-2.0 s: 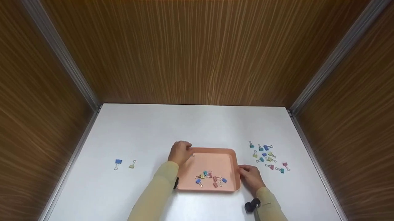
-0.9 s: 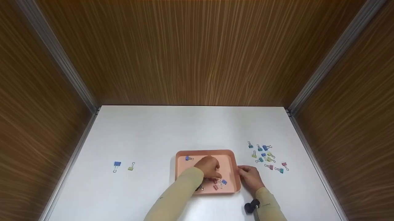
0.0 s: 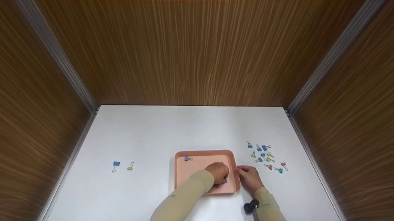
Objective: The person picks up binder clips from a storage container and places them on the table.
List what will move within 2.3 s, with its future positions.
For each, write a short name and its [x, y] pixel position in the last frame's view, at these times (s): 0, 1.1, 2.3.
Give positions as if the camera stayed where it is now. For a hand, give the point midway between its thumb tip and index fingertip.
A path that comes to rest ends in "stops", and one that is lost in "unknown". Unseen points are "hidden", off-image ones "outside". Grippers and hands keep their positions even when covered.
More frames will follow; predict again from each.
blue binder clip: [225, 180] [218, 168] [172, 149]
left hand: [227, 179] [219, 169] [176, 149]

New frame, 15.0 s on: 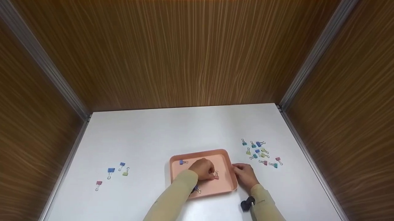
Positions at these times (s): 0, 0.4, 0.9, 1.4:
pink binder clip: [212, 176] [212, 176] [211, 163] [198, 151]
left hand: [217, 174] [217, 174] [216, 161] [202, 150]

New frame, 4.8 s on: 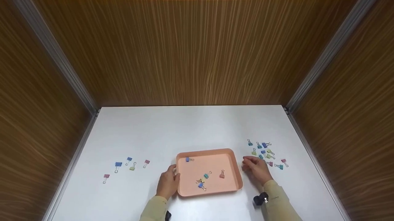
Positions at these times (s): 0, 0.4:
right hand: [247, 157] [243, 147]

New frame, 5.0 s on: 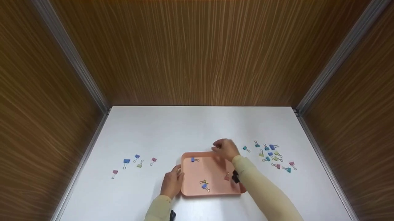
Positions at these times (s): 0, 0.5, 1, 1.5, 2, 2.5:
blue binder clip: [193, 160] [193, 160] [191, 160] [188, 167] [188, 166] [205, 145]
right hand: [216, 145] [199, 154] [195, 160] [192, 166] [191, 164] [207, 145]

